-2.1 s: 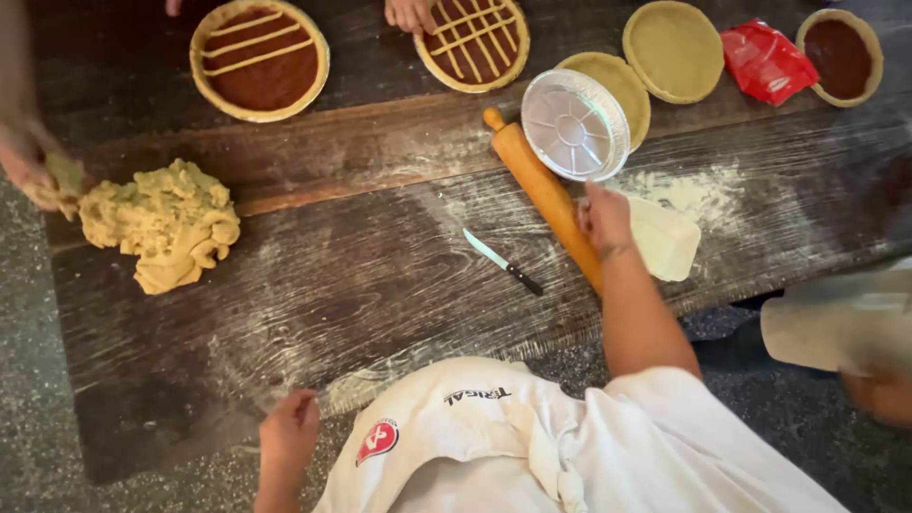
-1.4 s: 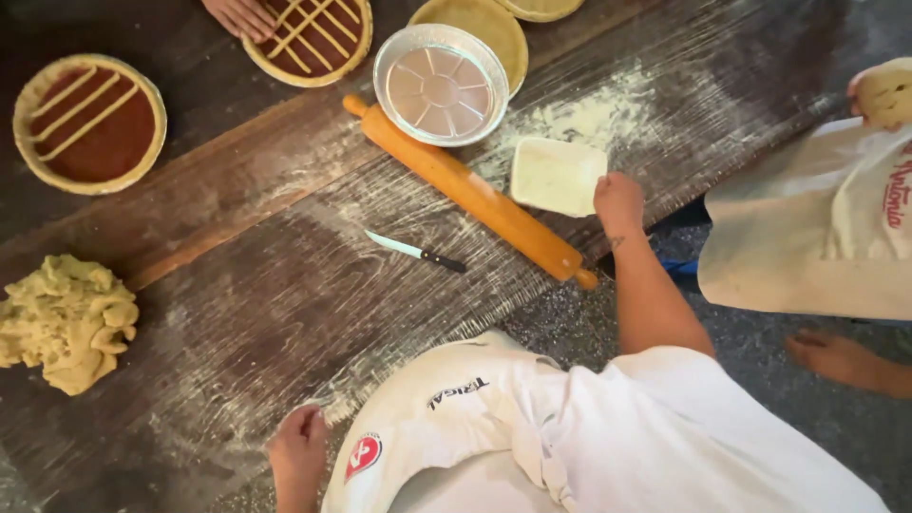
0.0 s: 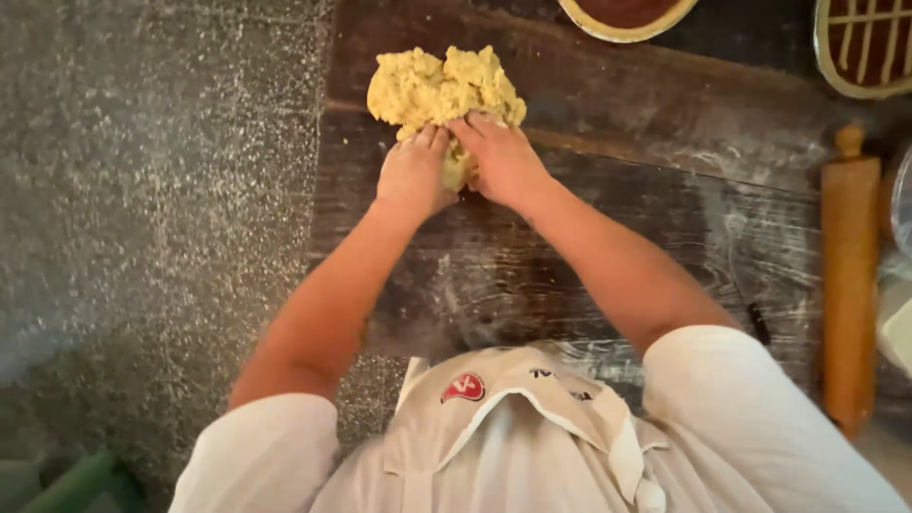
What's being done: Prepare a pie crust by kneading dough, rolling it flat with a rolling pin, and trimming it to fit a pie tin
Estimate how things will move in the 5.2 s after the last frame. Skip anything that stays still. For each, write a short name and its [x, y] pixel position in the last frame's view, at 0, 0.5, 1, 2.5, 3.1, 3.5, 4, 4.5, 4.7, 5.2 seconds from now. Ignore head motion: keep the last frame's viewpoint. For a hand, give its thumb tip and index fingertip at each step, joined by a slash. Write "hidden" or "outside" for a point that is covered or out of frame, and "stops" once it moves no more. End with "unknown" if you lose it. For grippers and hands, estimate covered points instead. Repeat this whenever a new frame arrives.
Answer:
small dough portion: hidden hidden [499, 209] [660, 283] [511, 308] [515, 283] [511, 270] [587, 292] [567, 279] [580, 279]
large lumpy dough mound: [445, 103] [451, 109] [469, 143] stops
left hand: [452, 203]/[443, 131] [451, 173]/[450, 153] [494, 234]/[485, 211] [685, 276]/[677, 256] [525, 259]/[539, 252] [484, 291]/[481, 281] [497, 248]/[492, 215] [605, 317]/[620, 301] [609, 304]/[613, 283] [588, 278]/[582, 250]
right hand: [473, 186]/[453, 123] [464, 158]/[466, 152] [503, 221]/[509, 184] outside [674, 308]/[659, 280] [522, 293]/[522, 251] [480, 248]/[487, 239] [597, 311]/[621, 265] [674, 325]/[705, 296] [598, 213]/[589, 218]

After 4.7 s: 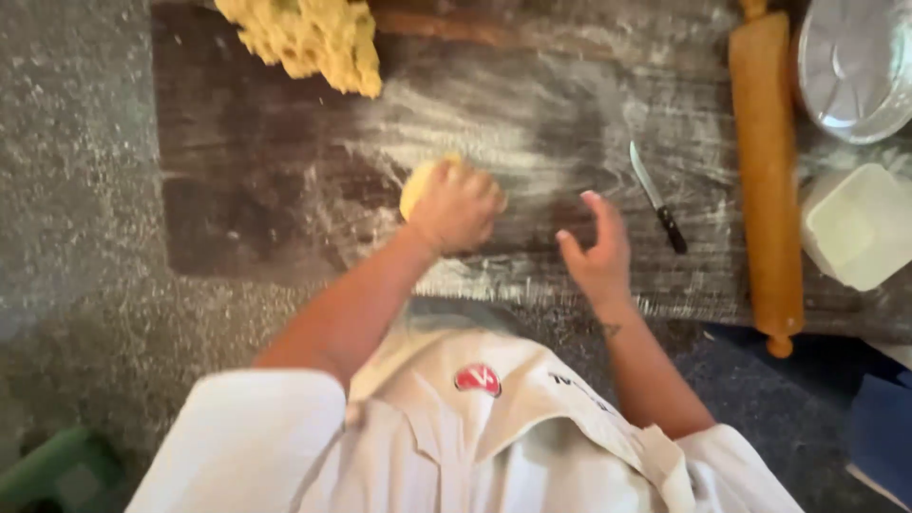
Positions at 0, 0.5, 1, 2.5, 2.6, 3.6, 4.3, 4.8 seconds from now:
small dough portion: [442, 190] [442, 182] [424, 184] [442, 227] [434, 206] stops
large lumpy dough mound: [305, 37] [305, 37] [305, 37] [305, 37] [305, 37] [305, 37] outside [277, 14]
left hand: [493, 216]/[494, 191] [442, 175]/[434, 144] [441, 202]/[454, 159] [417, 322]/[450, 260] [458, 248]/[465, 179] [460, 243]/[453, 195] [334, 51]/[359, 25] [359, 117]/[403, 52]
right hand: [563, 234]/[589, 195] [451, 101]/[449, 112] [412, 178]/[428, 141] [417, 301]/[458, 242] [433, 223]/[467, 174] [446, 200]/[461, 209] [353, 73]/[360, 56] [402, 220]/[439, 177]

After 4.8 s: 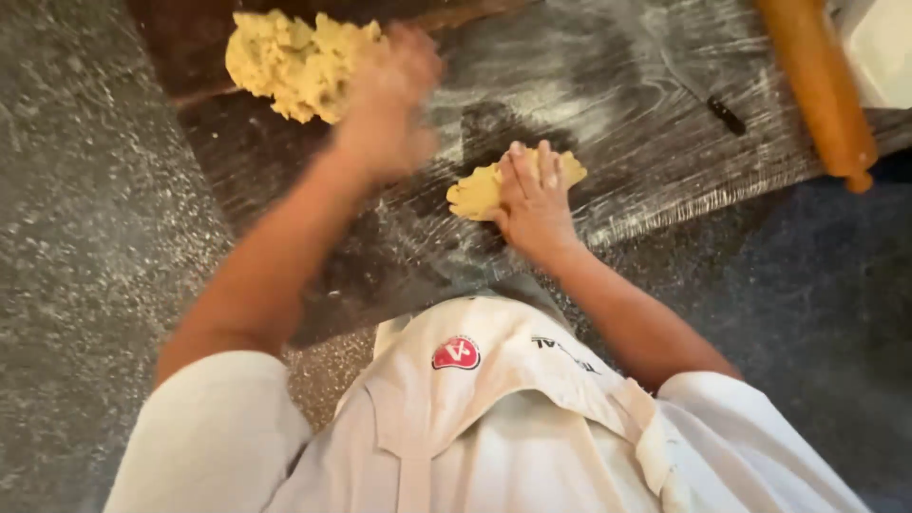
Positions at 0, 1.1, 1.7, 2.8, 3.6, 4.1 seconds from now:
small dough portion: [513, 185] [506, 183] [528, 156] [510, 153] [520, 165] [498, 175]
left hand: [427, 132]/[444, 53] [481, 143]/[483, 108] [550, 199]/[550, 147] [531, 103]/[497, 42] [504, 209]/[514, 138] [494, 225]/[465, 170]
right hand: [486, 211]/[506, 157] [478, 169]/[473, 135] [555, 53]/[551, 33] [503, 94]/[537, 43] [531, 199]/[534, 128] [490, 167]/[482, 137]

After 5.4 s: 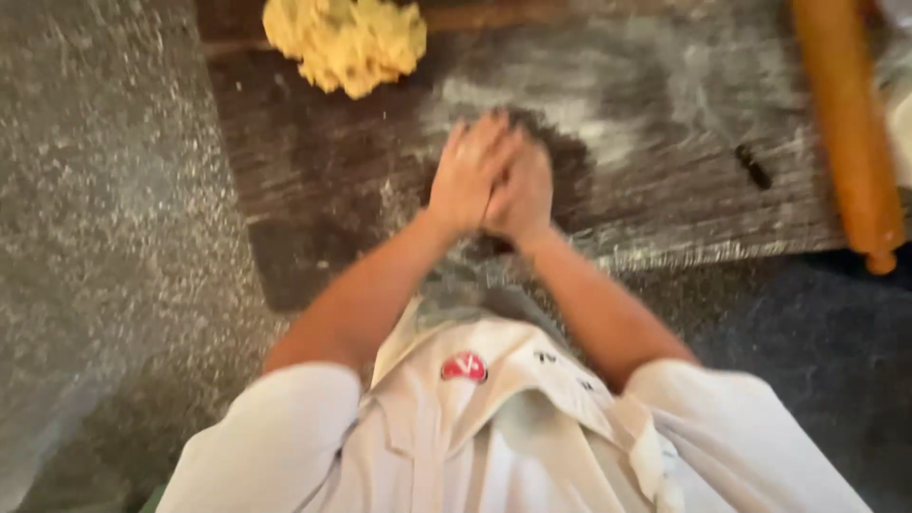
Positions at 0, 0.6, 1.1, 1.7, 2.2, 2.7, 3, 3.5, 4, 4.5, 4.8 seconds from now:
small dough portion: [496, 182] [488, 191] [491, 221] [514, 191] [526, 199] [620, 92] [590, 80] [621, 124] [525, 245] [589, 133] [598, 136]
left hand: [519, 186]/[521, 128] [515, 209]/[510, 135] [482, 271]/[461, 199] [477, 177]/[466, 161] [530, 172]/[512, 154] [636, 16]/[624, 49] [601, 47]/[572, 37] [638, 124]/[603, 87] [510, 231]/[502, 211] [590, 131]/[565, 91] [624, 147]/[620, 94]
right hand: [490, 180]/[503, 132] [481, 182]/[482, 140] [496, 267]/[510, 226] [557, 196]/[552, 159] [554, 176]/[548, 170] [679, 34]/[629, 49] [687, 69]/[685, 50] [867, 137]/[871, 124] [642, 195]/[619, 149] [603, 155]/[608, 102] [587, 158]/[582, 117]

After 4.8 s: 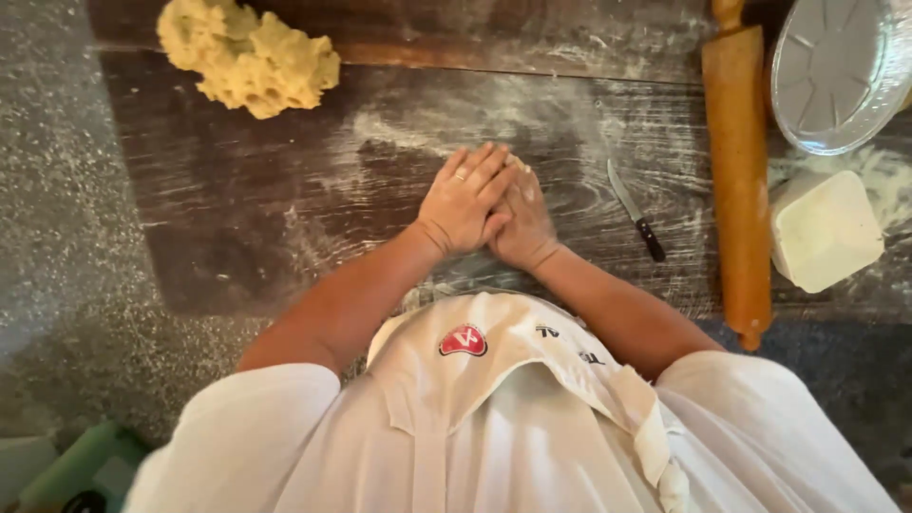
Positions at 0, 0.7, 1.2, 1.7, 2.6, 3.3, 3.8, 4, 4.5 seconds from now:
small dough portion: [496, 197] [489, 180] [520, 179] [522, 194] [420, 254] [498, 195] [502, 201] [515, 191] [517, 206]
white plastic flour tub: [825, 231] [825, 231] [810, 228] [822, 212] [841, 212] stops
left hand: [512, 217]/[519, 161] [526, 225]/[551, 168] [525, 229]/[547, 182] [523, 176]/[509, 132] [415, 255]/[394, 226] [506, 235]/[500, 172] [391, 146]/[397, 144] [381, 172]/[388, 167] [493, 197]/[499, 151]
right hand: [487, 213]/[487, 172] [569, 207]/[573, 177] [858, 259]/[862, 252] [855, 229]/[864, 240] [500, 229]/[488, 206] [485, 262]/[501, 185] [457, 180]/[466, 216] [422, 195]/[422, 214] [533, 195]/[538, 198]

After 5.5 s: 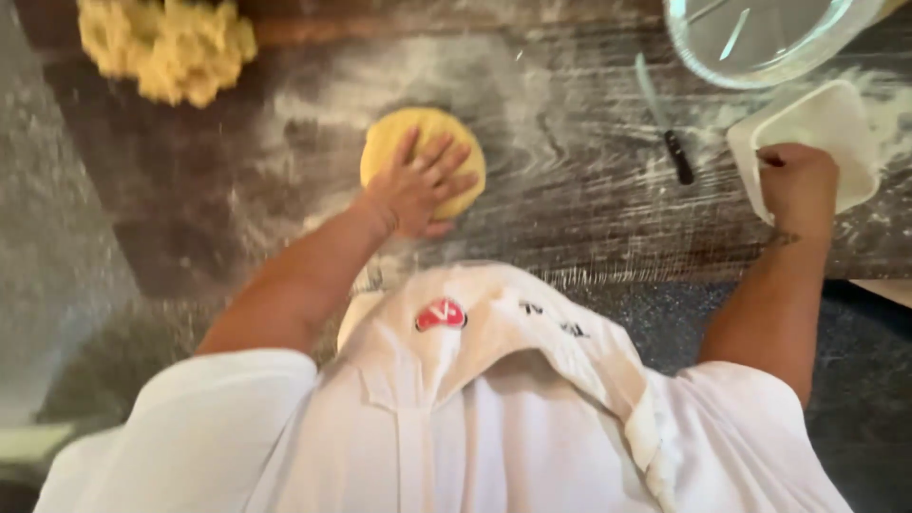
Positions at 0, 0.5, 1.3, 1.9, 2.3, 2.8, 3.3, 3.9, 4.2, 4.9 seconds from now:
small dough portion: [422, 164] [409, 170] [429, 176] [399, 187] [383, 187] [418, 178] [380, 194] [380, 194] [405, 194] [434, 161]
left hand: [449, 233]/[475, 182] [378, 127]/[390, 114] [425, 178]/[404, 131] [328, 182]/[351, 179] [333, 249]/[344, 242] [346, 256]/[351, 244] [343, 257]/[352, 247] [341, 258]/[349, 247] [396, 242]/[397, 220] [499, 215]/[515, 152]
right hand: [769, 170]/[756, 161] [666, 162]/[661, 125] [494, 139]/[498, 113] [407, 116]/[415, 152] [333, 146]/[347, 181] [413, 191]/[412, 205] [431, 121]/[424, 132] [388, 95]/[388, 111] [441, 125]/[446, 129] [456, 198]/[447, 141]

